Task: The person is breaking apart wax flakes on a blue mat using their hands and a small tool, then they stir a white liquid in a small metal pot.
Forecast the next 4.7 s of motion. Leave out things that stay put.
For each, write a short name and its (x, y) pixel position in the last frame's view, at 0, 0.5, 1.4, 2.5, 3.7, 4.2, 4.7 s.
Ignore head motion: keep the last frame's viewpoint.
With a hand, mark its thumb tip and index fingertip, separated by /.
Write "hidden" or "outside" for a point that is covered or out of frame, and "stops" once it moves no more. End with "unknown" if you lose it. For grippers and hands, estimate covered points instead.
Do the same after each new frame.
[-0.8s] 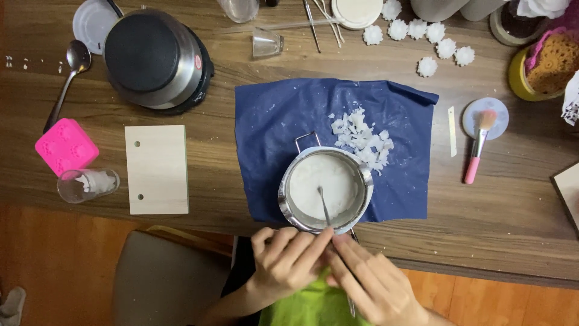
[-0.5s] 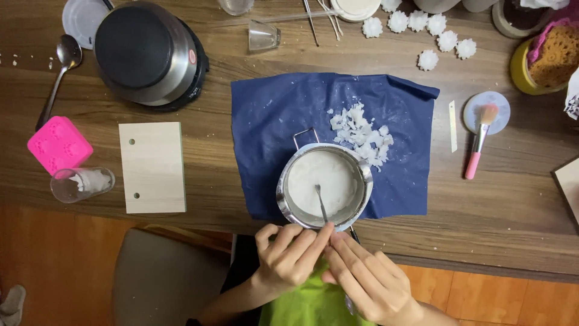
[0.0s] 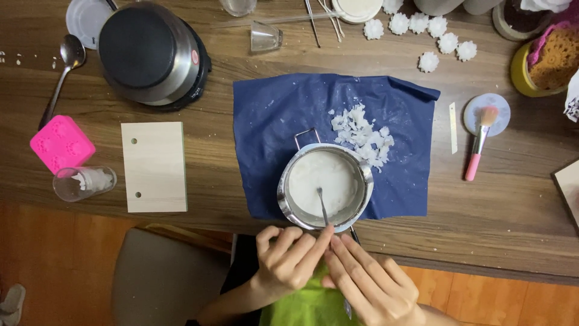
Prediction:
thin metal stirring tool: (329, 232) (345, 228) (343, 166) (355, 166) (350, 163) (359, 144) (364, 165)
left hand: (325, 248)/(331, 228) (308, 221)/(302, 206) (319, 261)/(266, 191) (321, 223)/(278, 172) (318, 218)/(279, 170) stops
right hand: (324, 274)/(328, 249) (343, 249)/(346, 236) (341, 180)/(335, 186) (334, 180)/(339, 184) (326, 179)/(333, 189) (329, 158)/(329, 168) (341, 178)/(344, 190)

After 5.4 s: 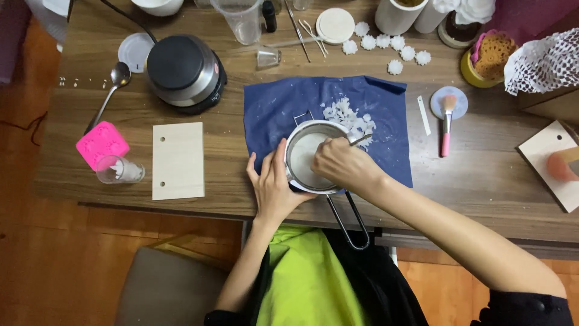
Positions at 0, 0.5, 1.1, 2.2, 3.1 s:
thin metal stirring tool: (344, 148) (348, 129) (354, 136) (361, 140) (353, 145)
right hand: (333, 154)/(333, 166) (332, 138)/(333, 147) (333, 154)/(336, 164) (343, 159)/(342, 167) (333, 160)/(339, 176)

